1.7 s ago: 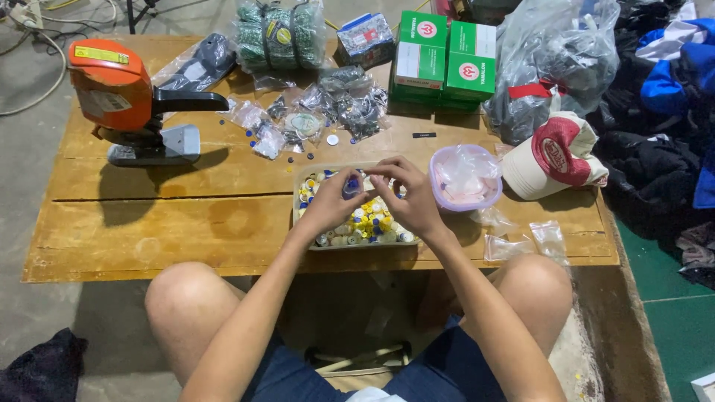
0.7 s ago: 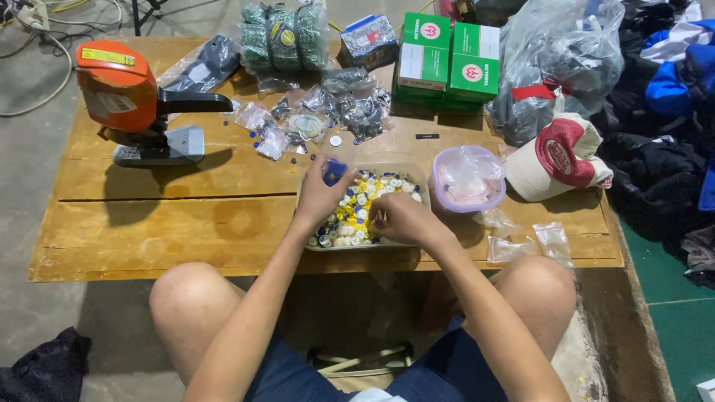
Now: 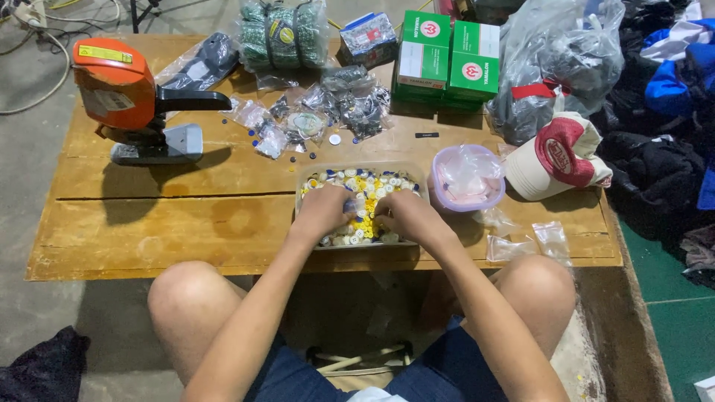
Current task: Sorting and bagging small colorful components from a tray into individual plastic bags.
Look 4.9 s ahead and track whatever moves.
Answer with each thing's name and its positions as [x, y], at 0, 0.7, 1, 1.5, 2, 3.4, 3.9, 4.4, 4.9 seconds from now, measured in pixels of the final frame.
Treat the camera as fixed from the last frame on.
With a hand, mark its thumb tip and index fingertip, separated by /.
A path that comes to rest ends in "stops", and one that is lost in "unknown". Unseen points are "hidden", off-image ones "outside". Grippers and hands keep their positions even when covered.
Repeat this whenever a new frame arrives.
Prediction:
small plastic bag of blue buttons: [352, 205] [349, 186] [355, 188] [361, 189] [339, 165] [333, 173] [348, 192] [347, 198] [354, 201]
left hand: [353, 217]/[354, 204] [368, 190]/[368, 184] [374, 196]/[373, 186] [380, 201]/[377, 182] [356, 165]/[352, 160] [362, 176]/[345, 173] [345, 204]/[353, 189] [343, 211]/[352, 193] [346, 210]/[355, 201]
right hand: [379, 223]/[374, 220] [372, 193]/[369, 185] [373, 180]/[373, 171] [372, 182]/[370, 178] [397, 207]/[397, 199] [373, 211]/[366, 201] [370, 210]/[366, 200] [367, 208]/[365, 200] [372, 207]/[371, 201]

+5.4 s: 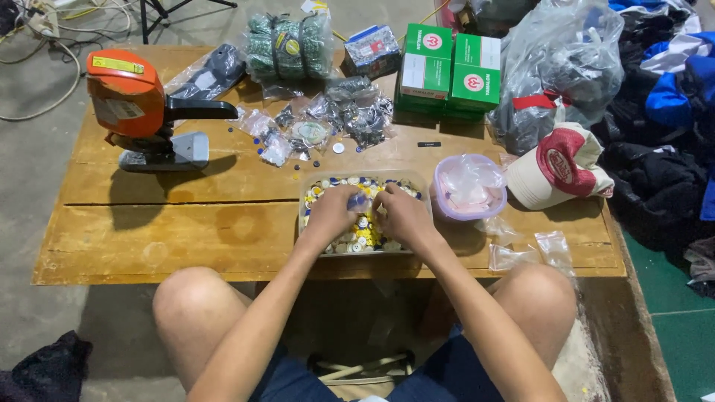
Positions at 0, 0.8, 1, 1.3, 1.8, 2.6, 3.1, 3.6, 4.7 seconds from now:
small plastic bag of blue buttons: [356, 202] [346, 190] [348, 191] [351, 192] [354, 194] [359, 192] [362, 191] [366, 204] [384, 155]
left hand: [360, 212]/[364, 196] [368, 196]/[369, 190] [369, 199]/[371, 192] [372, 202]/[372, 193] [375, 205]/[370, 193] [381, 204]/[372, 186] [375, 199]/[372, 181] [374, 189]/[379, 181] [361, 212]/[362, 202]
right hand: [377, 214]/[377, 211] [373, 191]/[373, 176] [370, 194]/[369, 181] [370, 195]/[372, 188] [374, 184]/[378, 180] [375, 191]/[376, 191] [375, 189]/[378, 183] [380, 192]/[381, 189] [392, 150]/[396, 140]

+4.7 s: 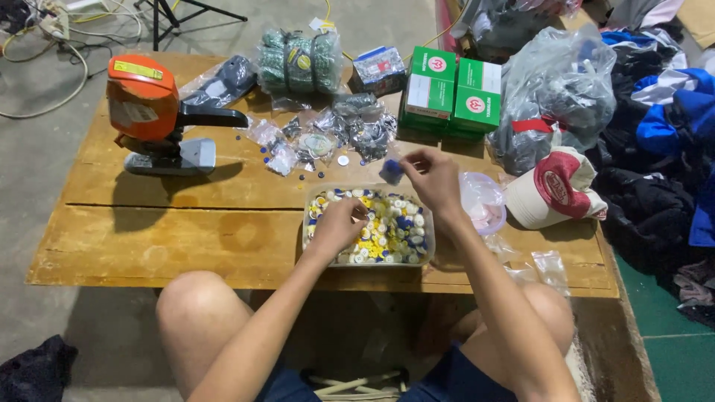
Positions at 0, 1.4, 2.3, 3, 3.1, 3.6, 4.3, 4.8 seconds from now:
small plastic bag of blue buttons: [392, 170] [368, 157] stops
small clear plastic bag: hidden hidden hidden hidden [485, 181] [386, 181] [365, 195] [363, 199]
left hand: [365, 224]/[367, 214] [358, 224]/[353, 204] [361, 206]/[362, 204] [368, 211]/[364, 205] [367, 207]/[363, 204] [380, 183]/[388, 185] [359, 170]/[372, 172] [362, 169]/[373, 176]
right hand: [399, 165]/[404, 156] [395, 227]/[398, 208] [428, 187]/[434, 181] [457, 184]/[482, 171] [462, 187]/[471, 187] [390, 187]/[392, 183] [363, 206]/[369, 207] [369, 201]/[373, 191]

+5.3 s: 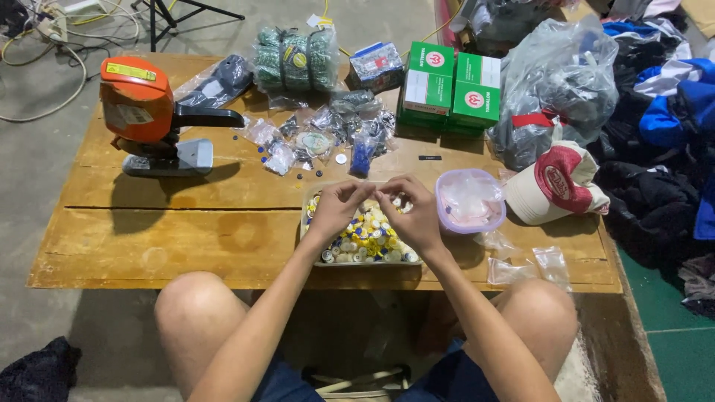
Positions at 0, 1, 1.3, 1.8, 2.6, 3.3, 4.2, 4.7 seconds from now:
small clear plastic bag: [372, 199] [380, 185] [375, 185] [377, 184] [375, 194] [356, 193] [360, 207] [363, 209]
left hand: [376, 181]/[379, 193] [376, 186]/[374, 175] [367, 172]/[368, 176] [360, 170]/[362, 182] [380, 189]/[379, 175] [371, 189]/[362, 191] [373, 223]/[364, 198] [377, 222]/[373, 201]
right hand: [376, 194]/[378, 189] [389, 186]/[389, 178] [386, 185]/[383, 186] [396, 184]/[396, 191] [380, 206]/[375, 198] [388, 212]/[387, 203] [380, 211]/[380, 201] [374, 215]/[376, 199]

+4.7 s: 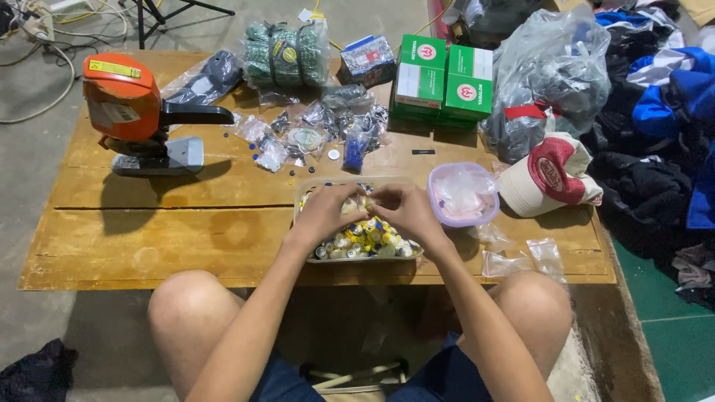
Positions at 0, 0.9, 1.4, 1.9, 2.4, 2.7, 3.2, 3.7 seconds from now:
small clear plastic bag: [355, 205] [355, 205] [357, 199] [337, 184] [346, 199] [349, 202] [344, 193] [343, 187]
left hand: [369, 218]/[365, 197] [371, 218]/[366, 193] [375, 208]/[361, 193] [353, 169]/[344, 173] [356, 197]/[347, 191] [352, 211]/[350, 197] [355, 198]/[355, 192] [360, 189]/[360, 183]
right hand: [366, 211]/[368, 195] [365, 208]/[366, 196] [375, 195]/[372, 179] [362, 226]/[357, 210] [367, 222]/[360, 209] [366, 217]/[361, 214] [364, 204]/[366, 194] [361, 198]/[368, 185]

